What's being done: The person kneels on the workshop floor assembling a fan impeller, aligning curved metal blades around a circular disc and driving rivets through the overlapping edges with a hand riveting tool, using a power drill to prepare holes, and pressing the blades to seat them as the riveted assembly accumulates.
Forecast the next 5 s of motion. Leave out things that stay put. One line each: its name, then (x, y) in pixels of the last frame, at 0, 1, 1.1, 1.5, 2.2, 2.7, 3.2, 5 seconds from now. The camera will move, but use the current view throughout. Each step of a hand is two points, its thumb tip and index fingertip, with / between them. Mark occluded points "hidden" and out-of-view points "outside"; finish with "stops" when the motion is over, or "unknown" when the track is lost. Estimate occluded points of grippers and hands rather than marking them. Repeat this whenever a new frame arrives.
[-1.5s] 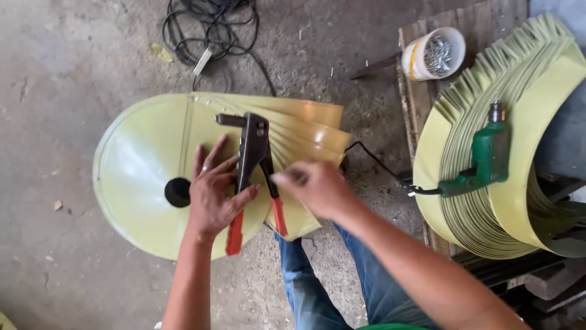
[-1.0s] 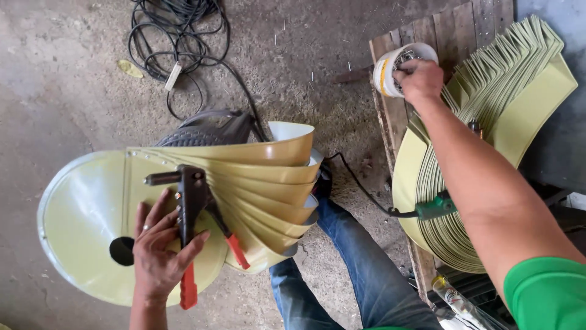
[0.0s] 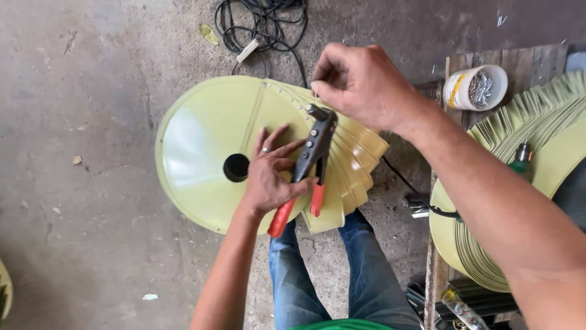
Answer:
hand riveter with red handles: (309, 163) (244, 174) (245, 174) (242, 171) (298, 149) (519, 119) (559, 104) (515, 109)
small metal rivet: (316, 96) (303, 104) (303, 109) (299, 105) (306, 120) hidden hidden hidden
left hand: (312, 186)/(302, 173) (303, 185)/(293, 177) (303, 185)/(293, 177) (300, 182)/(294, 172) (307, 183)/(293, 173) (312, 174)/(297, 151) (321, 171)/(302, 138) (328, 135)/(327, 146)
right hand: (319, 89)/(324, 84) (300, 94)/(303, 88) (300, 98)/(303, 91) (301, 116)/(301, 90) (340, 160)/(337, 150) (449, 140)/(454, 135) (466, 115)/(494, 122) unknown

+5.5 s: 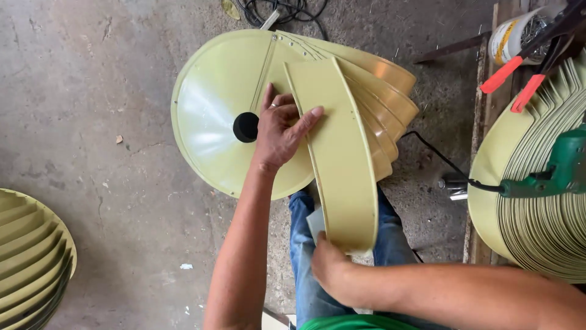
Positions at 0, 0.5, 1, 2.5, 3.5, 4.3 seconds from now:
curved yellow-green metal blade: (341, 151) (321, 128) (361, 182) (354, 193) (349, 188) (338, 185)
left hand: (320, 112)/(316, 114) (312, 112)/(304, 127) (308, 116)/(304, 119) (341, 193)/(323, 158) (309, 192)/(298, 168) (307, 191)/(298, 167)
right hand: (325, 275)/(324, 269) (322, 137)/(332, 126) (365, 190)/(368, 191) (354, 208)/(365, 202) (352, 201)/(372, 171) (336, 188)/(357, 159)

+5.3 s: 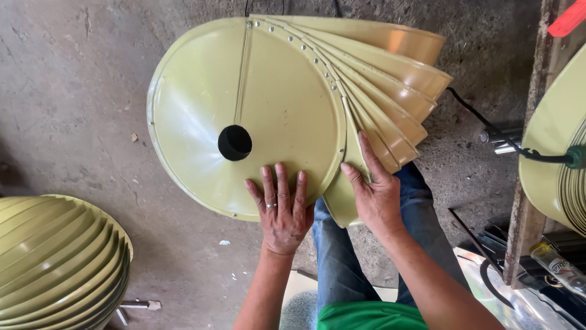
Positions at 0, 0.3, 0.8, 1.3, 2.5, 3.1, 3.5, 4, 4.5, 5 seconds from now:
curved yellow-green metal blade: (346, 179) (345, 180) (351, 183) (345, 193) (342, 174) (345, 172) (337, 174) (332, 167) (333, 166) (335, 173)
left hand: (310, 192)/(301, 171) (308, 191)/(300, 171) (311, 206)/(275, 183) (308, 193)/(298, 177) (304, 185)/(298, 167) (312, 156)/(270, 122) (337, 106)/(249, 59) (328, 94)/(252, 57) stops
right hand: (343, 168)/(363, 132) (341, 165)/(360, 128) (348, 166)/(371, 129) (341, 174)/(364, 137) (338, 166)/(362, 127) (333, 150)/(348, 109) (334, 152)/(341, 112) (335, 153)/(341, 113) (336, 153)/(339, 113) (331, 164)/(341, 114)

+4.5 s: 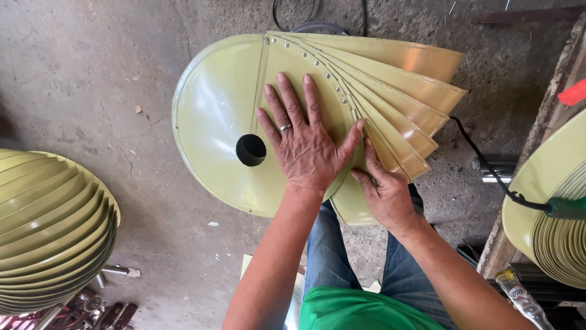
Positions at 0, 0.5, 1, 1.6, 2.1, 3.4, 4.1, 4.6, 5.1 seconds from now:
curved yellow-green metal blade: (353, 186) (354, 193) (352, 192) (361, 189) (360, 189) (347, 196) (348, 195) (343, 188) (341, 187)
left hand: (362, 120)/(302, 75) (362, 122)/(298, 74) (362, 121)/(300, 77) (370, 122)/(303, 74) (367, 124)/(302, 76) (352, 136)/(294, 91) (351, 134)/(295, 93) (349, 129)/(297, 90) (345, 128)/(293, 92)
right hand: (355, 172)/(366, 137) (349, 183)/(369, 139) (364, 209)/(381, 177) (388, 208)/(398, 190) (390, 188)/(412, 170) (388, 192)/(404, 173) (388, 193)/(407, 178) (320, 200)/(383, 178) (319, 202)/(380, 173)

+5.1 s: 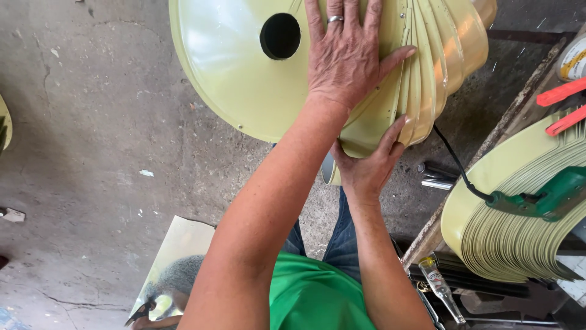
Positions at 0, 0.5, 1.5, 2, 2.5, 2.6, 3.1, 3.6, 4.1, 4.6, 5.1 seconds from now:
curved yellow-green metal blade: (371, 119) (373, 117) (375, 139) (364, 139) (357, 136) (355, 136) (351, 131) (352, 131) stops
green power drill: (556, 194) (556, 194) (549, 198) (571, 224) (562, 182) (515, 155) (473, 111) (467, 101) (446, 86) (451, 73) (450, 66)
left hand: (413, 45)/outside (418, 46)/outside (398, 66)/outside (363, 102)/outside (366, 101)/outside (364, 100)/outside (365, 98)/outside stops
right hand: (330, 139)/(409, 117) (332, 140)/(411, 117) (532, 198)/(521, 199) (560, 244)/(544, 226) (552, 208)/(585, 172) (501, 188)/(548, 143) (462, 150)/(505, 98) (455, 141)/(498, 88) (440, 128)/(483, 75) (447, 115)/(485, 60) (447, 109)/(484, 51)

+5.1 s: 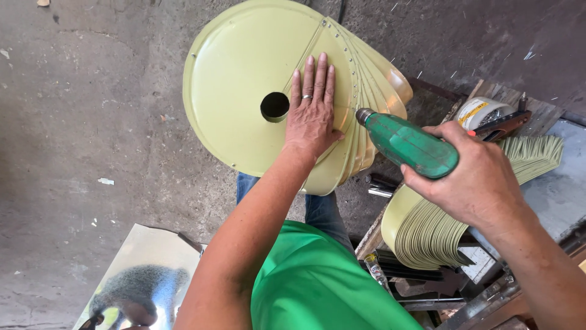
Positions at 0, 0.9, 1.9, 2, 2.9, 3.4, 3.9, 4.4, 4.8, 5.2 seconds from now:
green power drill: (409, 145) (403, 144) (402, 144) (402, 144) (403, 143) (394, 142) (397, 135) (495, 226) (454, 231) (445, 211)
left hand: (341, 138)/(329, 64) (341, 137)/(327, 64) (340, 138)/(327, 64) (340, 138)/(327, 64) (340, 137)/(327, 62) (342, 138)/(327, 61) (342, 134)/(348, 63) (339, 135)/(352, 65) (337, 133)/(347, 66) (336, 135)/(354, 70)
right hand: (406, 171)/(429, 135) (400, 171)/(422, 132) (401, 171)/(422, 132) (400, 172)/(421, 133) (400, 170)/(422, 132) (391, 169)/(416, 133) (393, 162)/(420, 129) (490, 251)/(511, 223) (472, 243)/(452, 226) (455, 223)/(443, 208)

